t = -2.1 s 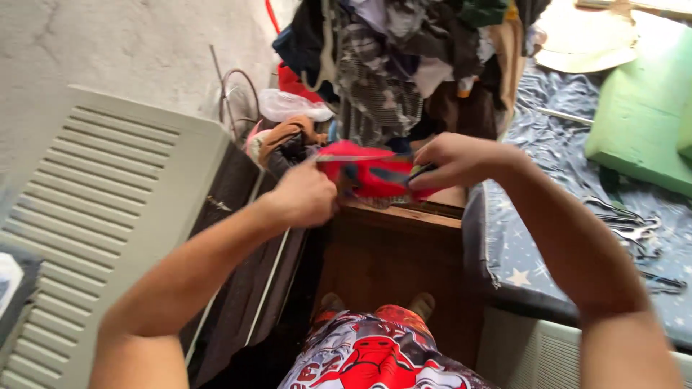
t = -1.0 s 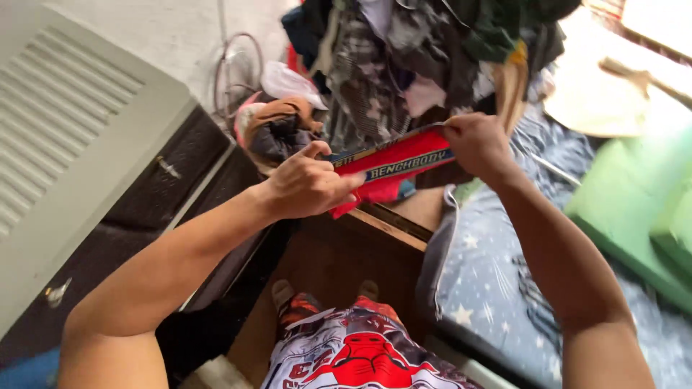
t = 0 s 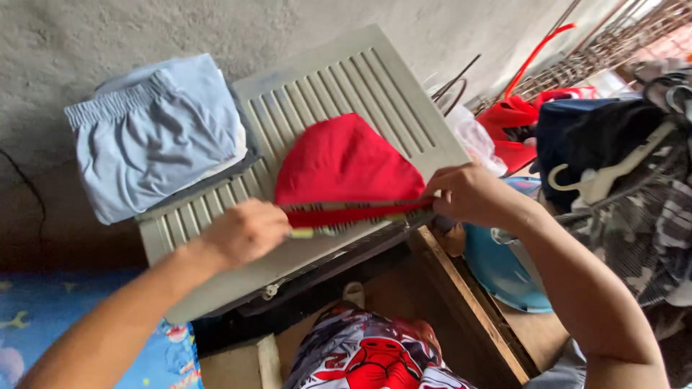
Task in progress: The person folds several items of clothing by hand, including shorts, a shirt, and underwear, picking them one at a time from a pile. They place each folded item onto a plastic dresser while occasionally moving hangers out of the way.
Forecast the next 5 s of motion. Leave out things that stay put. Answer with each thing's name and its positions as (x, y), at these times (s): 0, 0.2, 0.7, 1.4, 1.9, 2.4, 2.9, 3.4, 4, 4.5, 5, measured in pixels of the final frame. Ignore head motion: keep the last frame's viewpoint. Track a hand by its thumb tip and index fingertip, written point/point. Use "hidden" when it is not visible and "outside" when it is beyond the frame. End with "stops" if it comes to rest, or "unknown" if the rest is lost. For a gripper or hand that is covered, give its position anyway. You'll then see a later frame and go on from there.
red underwear briefs: (348, 173) (354, 174) (339, 153) (334, 156) (346, 161) (361, 175) (331, 180) (353, 170) (366, 181) (358, 175) (372, 162)
left hand: (281, 241)/(278, 237) (297, 213)/(302, 204) (297, 143)/(279, 131) (273, 170)/(272, 166) (327, 125)/(315, 99) (361, 204)/(365, 199) (363, 232)/(359, 234) (330, 169)/(322, 171) (354, 170)/(369, 159) (371, 181)/(359, 153) (364, 176)/(358, 166)
right hand: (437, 199)/(425, 192) (429, 171)/(418, 168) (372, 140)/(391, 110) (400, 146)/(395, 134) (393, 152)/(389, 128) (392, 144)/(389, 130) (352, 184)/(352, 157) (347, 203)/(345, 191) (371, 213)/(368, 198) (368, 165)/(370, 156) (378, 166)/(390, 143)

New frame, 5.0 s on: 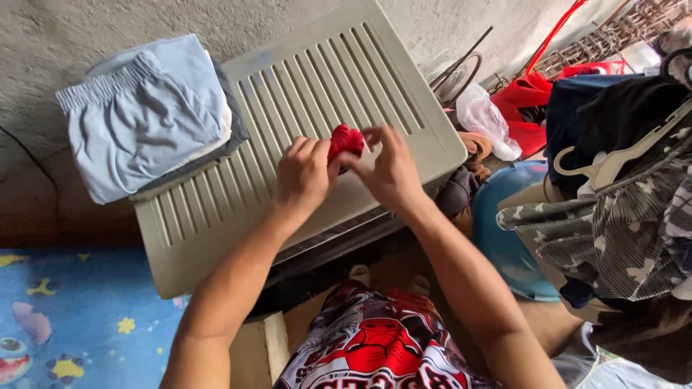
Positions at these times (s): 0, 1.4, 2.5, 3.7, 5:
red underwear briefs: (345, 146) (333, 155) (324, 134) (361, 7) hidden
left hand: (339, 161)/(332, 150) (299, 134)/(328, 146) (311, 122)/(297, 105) outside outside
right hand: (349, 151)/(363, 125) (360, 133)/(343, 131) (324, 118)/(321, 119) (355, 55)/(374, 18) outside

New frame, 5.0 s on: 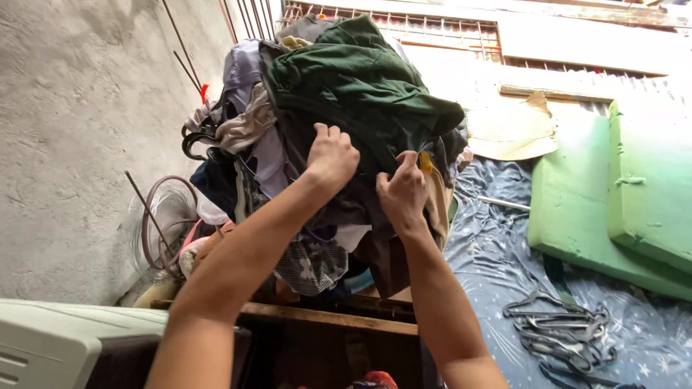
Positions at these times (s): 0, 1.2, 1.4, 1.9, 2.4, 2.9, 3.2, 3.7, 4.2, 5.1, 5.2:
dark green shorts: (362, 92) outside outside outside outside (434, 362) (392, 380) outside (475, 346) (544, 265) (541, 257)
black clothes hanger: hidden (514, 340) (508, 326) (593, 349) hidden hidden hidden hidden hidden hidden hidden
left hand: (345, 163)/(343, 155) (489, 318)/(487, 321) (516, 335)/(513, 332) (611, 388)/(592, 369) (560, 387)/(568, 353) (447, 343)/(468, 360) (359, 337)/(362, 334) outside (405, 339)/(401, 304) (480, 288)/(468, 268) (443, 308)/(441, 297)
right hand: (386, 174)/(403, 161) outside outside outside outside (489, 373)/(484, 358) (463, 364)/(427, 349) (523, 306)/(494, 283) outside (611, 300)/(608, 281) (606, 306)/(599, 282)

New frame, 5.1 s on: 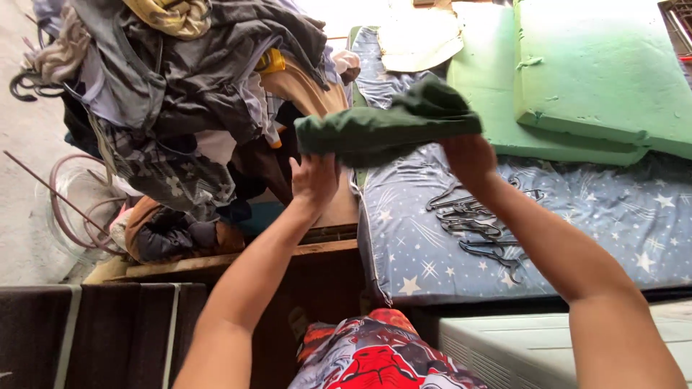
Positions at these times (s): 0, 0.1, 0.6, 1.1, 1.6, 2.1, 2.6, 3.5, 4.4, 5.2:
dark green shorts: (389, 128) (393, 124) (363, 236) (399, 186) (359, 207) (325, 222) (322, 229) outside hidden outside
left hand: (338, 164)/(327, 151) (325, 197)/(324, 189) (327, 203)/(316, 203) (329, 223)/(324, 218) (380, 268)/(376, 261) (355, 277)/(343, 271) (329, 280)/(313, 273) outside outside outside
right hand: (453, 142)/(450, 127) (453, 150)/(445, 131) (437, 218)/(442, 209) (462, 156)/(469, 149) (376, 159)/(380, 129) (333, 162)/(337, 147) (333, 202)/(315, 195) (71, 344)/outside outside outside

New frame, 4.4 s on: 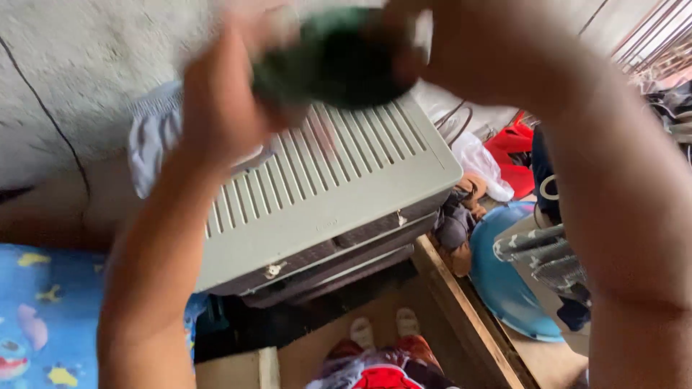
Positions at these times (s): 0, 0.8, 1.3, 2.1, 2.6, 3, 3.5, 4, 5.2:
dark green shorts: (341, 59) (355, 142) (352, 148) (179, 101) (150, 123) (153, 114) (258, 109) hidden hidden
left hand: (304, 93)/(268, 42) (323, 122)/(308, 98) (350, 205)/(341, 168) (116, 110)/(118, 123) (150, 107)/(124, 86) (149, 108)/(112, 79) (406, 97)/(396, 51) outside outside
right hand: (400, 66)/(386, 34) (379, 127)/(391, 81) (360, 180)/(352, 145) (254, 101)/(247, 73) (165, 120)/(156, 81) (164, 131)/(160, 88) (399, 142)/(434, 93) outside outside

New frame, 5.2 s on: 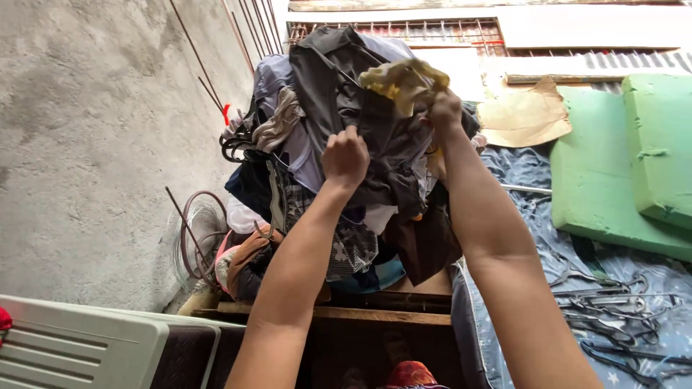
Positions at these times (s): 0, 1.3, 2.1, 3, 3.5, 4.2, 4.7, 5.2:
yellow underwear: (404, 82) (414, 128) (410, 196) (444, 213) (481, 207) (449, 194) (643, 285) (684, 297)
dark gray garment: (362, 113) (363, 119) (363, 114) (340, 113) (324, 113) (310, 113) stops
black clothes hanger: hidden (375, 104) (373, 107) (389, 123) (400, 119) (386, 129) (411, 118) (411, 118)
left hand: (360, 138)/(354, 136) (354, 154)/(352, 146) (345, 150)/(343, 150) (365, 161)/(359, 151) (435, 149)/(426, 144) (399, 144)/(396, 148) (610, 240)/(608, 246) (578, 247)/(552, 244)
right hand: (446, 94)/(432, 94) (441, 111)/(426, 128) (417, 205)/(411, 207) (436, 238)/(433, 239) (458, 231)/(453, 223) (434, 217)/(430, 211) (595, 237)/(591, 259) outside

